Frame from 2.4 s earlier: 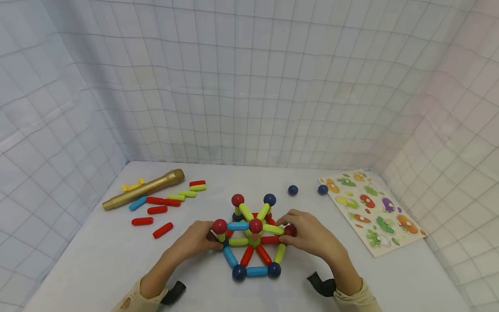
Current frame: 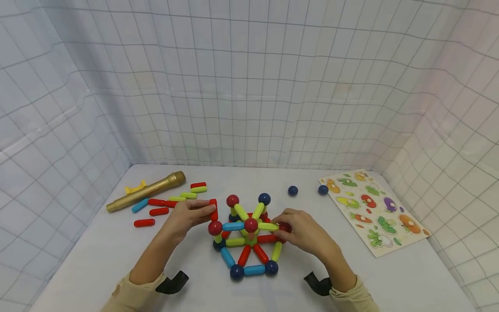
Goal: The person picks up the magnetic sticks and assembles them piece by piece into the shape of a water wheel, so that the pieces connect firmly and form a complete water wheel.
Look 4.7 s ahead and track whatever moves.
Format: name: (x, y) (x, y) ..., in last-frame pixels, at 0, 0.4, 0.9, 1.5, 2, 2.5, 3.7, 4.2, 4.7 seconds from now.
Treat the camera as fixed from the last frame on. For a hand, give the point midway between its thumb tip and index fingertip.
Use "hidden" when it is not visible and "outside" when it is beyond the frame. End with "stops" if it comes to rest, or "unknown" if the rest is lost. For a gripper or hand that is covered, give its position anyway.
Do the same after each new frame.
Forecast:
red magnetic stick: (214, 210) (220, 211) (223, 215) (225, 215) (231, 249) stops
red magnetic stick: (144, 223) (144, 223) (144, 223) (144, 223) (144, 223) hidden (169, 218) (224, 209) (228, 215)
left hand: (205, 203) (215, 206) (220, 210) (223, 200) (215, 229) (162, 214) (168, 216) (216, 204) (223, 208)
right hand: (265, 230) (265, 230) (264, 230) (267, 225) (267, 213) stops

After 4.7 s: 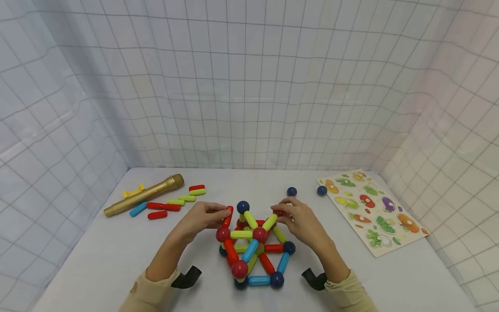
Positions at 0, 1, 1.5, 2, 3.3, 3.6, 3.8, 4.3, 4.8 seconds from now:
red magnetic stick: (231, 251) (230, 251) (230, 251) (255, 263) (270, 261) stops
red magnetic stick: (228, 217) (233, 221) (233, 221) (233, 237) (240, 247) stops
red magnetic stick: (157, 215) (157, 215) (157, 215) (157, 215) (164, 213) (190, 212) (209, 211) (232, 214) (237, 218)
left hand: (222, 210) (233, 204) (239, 205) (227, 218) (158, 213) unknown
right hand: (267, 215) (262, 217) (247, 237) (256, 230) stops

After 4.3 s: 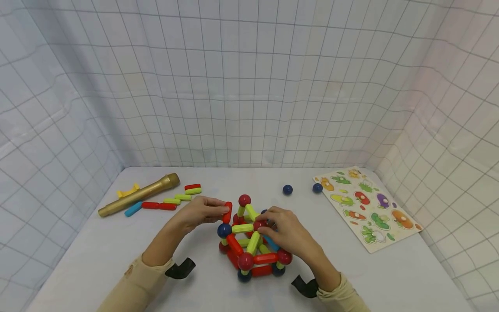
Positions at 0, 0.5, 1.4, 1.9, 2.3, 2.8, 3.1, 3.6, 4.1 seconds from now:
magnetic water wheel assembly: (253, 241) (253, 241) (253, 241) (252, 242) (248, 242) (251, 241) (251, 241) (251, 240) (250, 225)
red magnetic stick: (265, 258) (265, 259) (265, 259) (275, 256) (277, 246) (279, 236) stops
red magnetic stick: (235, 245) (235, 245) (235, 245) (242, 252) (256, 253) (253, 252) stops
red magnetic stick: (228, 212) (232, 216) (232, 217) (230, 223) (229, 238) (225, 236) (225, 236) (226, 236) (222, 233)
left hand: (221, 208) (232, 201) (232, 203) (226, 208) (213, 221) (203, 216) (205, 216) (208, 217) (207, 209)
right hand: (249, 226) (248, 227) (248, 226) (250, 224) (248, 220) (281, 206) (278, 216) (274, 218) (273, 209)

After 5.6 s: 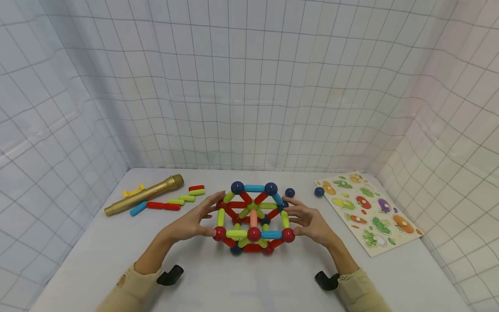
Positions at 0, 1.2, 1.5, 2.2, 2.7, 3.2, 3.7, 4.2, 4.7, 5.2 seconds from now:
red magnetic stick: (172, 207) (172, 207) (179, 204) (177, 203) (227, 216) (243, 226) (242, 228) (242, 227) (242, 227) (246, 223)
red magnetic stick: (155, 205) (155, 205) (155, 205) (155, 205) (155, 205) (155, 205) (155, 205) (158, 208) (184, 202) (261, 218)
left hand: (214, 212) (171, 205) (173, 203) (171, 207) (218, 215) (234, 226) (197, 204) (152, 211) (179, 206) (252, 220)
right hand: (279, 219) (266, 242) (264, 241) (264, 241) (264, 241) (264, 241) stops

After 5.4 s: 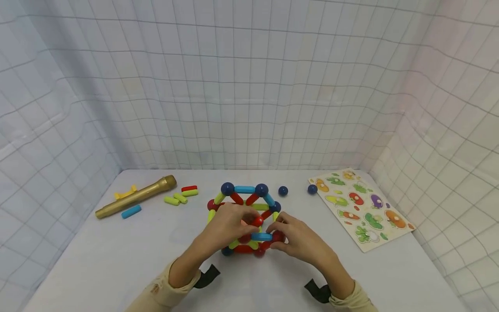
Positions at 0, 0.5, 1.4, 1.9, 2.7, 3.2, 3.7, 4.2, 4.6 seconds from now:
red magnetic stick: (256, 221) (253, 225) (249, 227) stops
dark blue magnetic ball: (312, 189) (312, 189) (310, 190) (309, 190) (267, 210) (258, 219) stops
left hand: (251, 224) (245, 225) (229, 226) stops
right hand: (261, 242) (260, 242) (284, 198) (299, 191) (263, 212) (252, 223) (267, 201) (270, 195) (272, 190)

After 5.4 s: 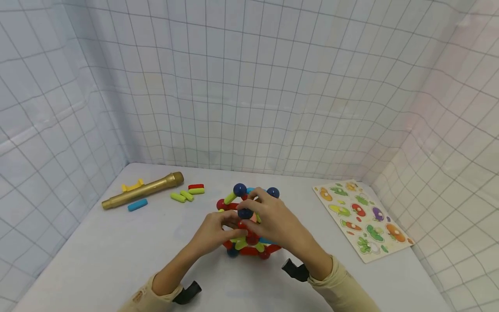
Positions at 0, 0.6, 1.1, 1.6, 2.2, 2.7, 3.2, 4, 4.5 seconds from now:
dark blue magnetic ball: (245, 213) (237, 222) (236, 219) stops
light blue magnetic stick: (137, 205) (137, 205) (137, 205) (138, 205) (140, 205) (176, 205) (223, 225) (228, 223) (229, 224)
right hand: (233, 215) (228, 223) (261, 224) stops

